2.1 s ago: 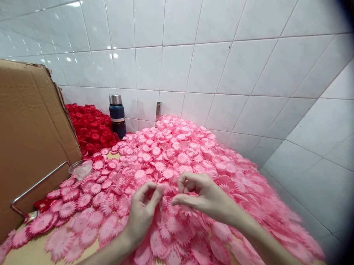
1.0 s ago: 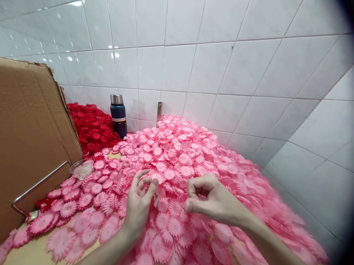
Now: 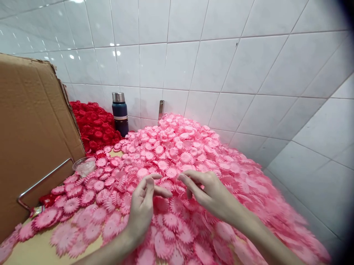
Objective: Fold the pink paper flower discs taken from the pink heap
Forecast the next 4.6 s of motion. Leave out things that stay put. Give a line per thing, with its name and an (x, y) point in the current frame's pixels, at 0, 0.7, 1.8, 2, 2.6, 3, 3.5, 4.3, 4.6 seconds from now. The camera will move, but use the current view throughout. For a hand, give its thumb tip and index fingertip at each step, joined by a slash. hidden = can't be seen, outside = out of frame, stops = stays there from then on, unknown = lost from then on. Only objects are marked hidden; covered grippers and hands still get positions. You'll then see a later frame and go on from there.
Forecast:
left hand: (154, 178)/(166, 181) (162, 185)/(164, 177) (172, 193)/(170, 180) (174, 193)/(174, 183) (175, 199)/(175, 186) (173, 198)/(170, 183) (175, 198)/(175, 188) (171, 192)/(173, 201) (170, 190)/(174, 199)
right hand: (180, 177)/(184, 195) (175, 229)/(176, 221) (180, 183)/(178, 186) (177, 185)/(175, 185) (176, 191)/(177, 185) (175, 196)/(175, 185) (176, 196)/(175, 187) (187, 190)/(182, 194) (181, 195)/(176, 200)

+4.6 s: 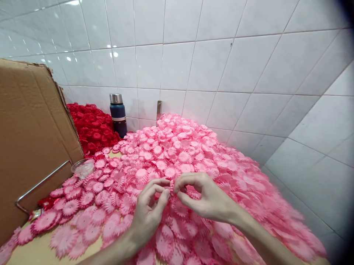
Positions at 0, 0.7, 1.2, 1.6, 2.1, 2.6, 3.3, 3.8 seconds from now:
small stack of pink paper flower discs: (172, 187) (176, 196) (175, 198) (176, 193) (178, 195) (176, 194) (175, 190) hidden
left hand: (169, 190)/(172, 199) (170, 196)/(170, 211) (172, 196)/(174, 208) (173, 196)/(176, 208) (175, 199)/(176, 212) (173, 199)/(172, 216) (169, 195)/(167, 208) (179, 211)/(177, 231)
right hand: (180, 194)/(174, 200) (183, 194)/(184, 182) (177, 207)/(180, 200) (178, 197)/(183, 201) (180, 203)/(182, 206) (182, 192)/(183, 198) (182, 185)/(185, 192) (195, 217)/(199, 224)

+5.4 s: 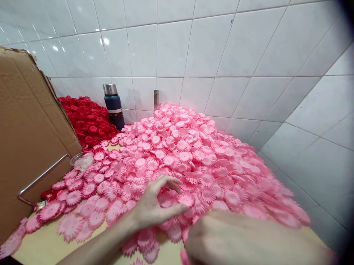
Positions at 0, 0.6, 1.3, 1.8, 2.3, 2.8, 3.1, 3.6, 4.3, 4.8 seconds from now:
small stack of pink paper flower discs: (185, 257) (177, 184) (173, 177) (173, 182) (176, 184) (175, 180) (177, 178) (175, 176) (173, 178) (174, 181)
left hand: (187, 208)/(184, 187) (183, 199)/(178, 177) (172, 184)/(171, 173) (175, 189)/(172, 174) (177, 195)/(174, 177) (178, 190)/(175, 175) (177, 189)/(174, 175) (176, 182)/(174, 174) (172, 180)/(171, 169) (172, 181)/(173, 172)
right hand: outside (179, 191)/(186, 201) (178, 180)/(182, 189) (177, 191)/(177, 193) (178, 189)/(179, 193) (186, 185)/(186, 191) (185, 175)/(187, 181) (185, 167)/(187, 179) (178, 172)/(178, 181) (177, 188)/(178, 189)

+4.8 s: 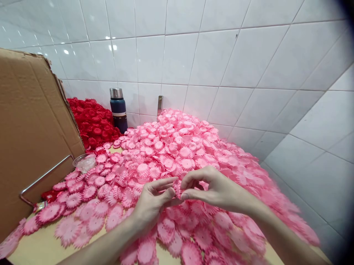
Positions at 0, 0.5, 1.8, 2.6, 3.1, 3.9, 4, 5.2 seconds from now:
left hand: (176, 189)/(176, 179) (174, 185)/(177, 180) (183, 195)/(182, 182) (179, 188)/(183, 188) (181, 189)/(182, 182) (175, 190)/(179, 191) (177, 190)/(179, 191) (174, 186)/(181, 187)
right hand: (181, 196)/(181, 198) (181, 198)/(180, 196) (183, 190)/(183, 189) (187, 183)/(190, 183) (180, 193)/(184, 188) (179, 188)/(184, 188) (181, 187)/(183, 188) (185, 186)/(184, 192)

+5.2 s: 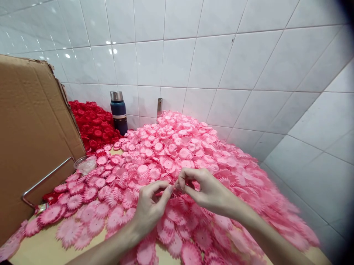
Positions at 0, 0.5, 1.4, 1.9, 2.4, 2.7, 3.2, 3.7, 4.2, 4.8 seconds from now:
small stack of pink paper flower discs: (175, 187) (174, 187) (174, 186) (169, 183) (174, 183) stops
left hand: (174, 187)/(180, 188) (171, 186)/(175, 190) (170, 187)/(174, 189) (169, 189)/(168, 190) (173, 192)/(177, 188) (173, 191)/(176, 187) (172, 190)/(177, 189) stops
right hand: (184, 187)/(183, 193) (190, 177)/(189, 183) (188, 177)/(182, 184) (176, 186)/(173, 180) (174, 186)/(181, 183) (175, 184)/(181, 184) (176, 187)/(175, 179) (177, 188)/(174, 183) (178, 188)/(175, 186) (181, 187)/(180, 186)

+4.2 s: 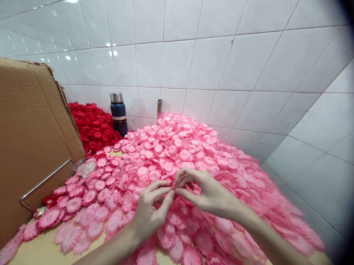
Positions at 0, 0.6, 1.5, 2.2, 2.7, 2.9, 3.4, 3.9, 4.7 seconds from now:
left hand: (173, 193)/(181, 193) (173, 193)/(181, 191) (171, 192)/(179, 194) (172, 195)/(177, 193) (170, 191)/(166, 190) (171, 192)/(174, 183) (171, 189)/(173, 190) (167, 186)/(167, 182) (164, 184)/(161, 181)
right hand: (178, 191)/(176, 188) (182, 190)/(181, 189) (179, 190)/(179, 190) (176, 186)/(179, 185) (181, 191)/(178, 190) (182, 188)/(179, 191) (177, 182)/(173, 179) (181, 172)/(182, 173) (192, 166)/(197, 163)

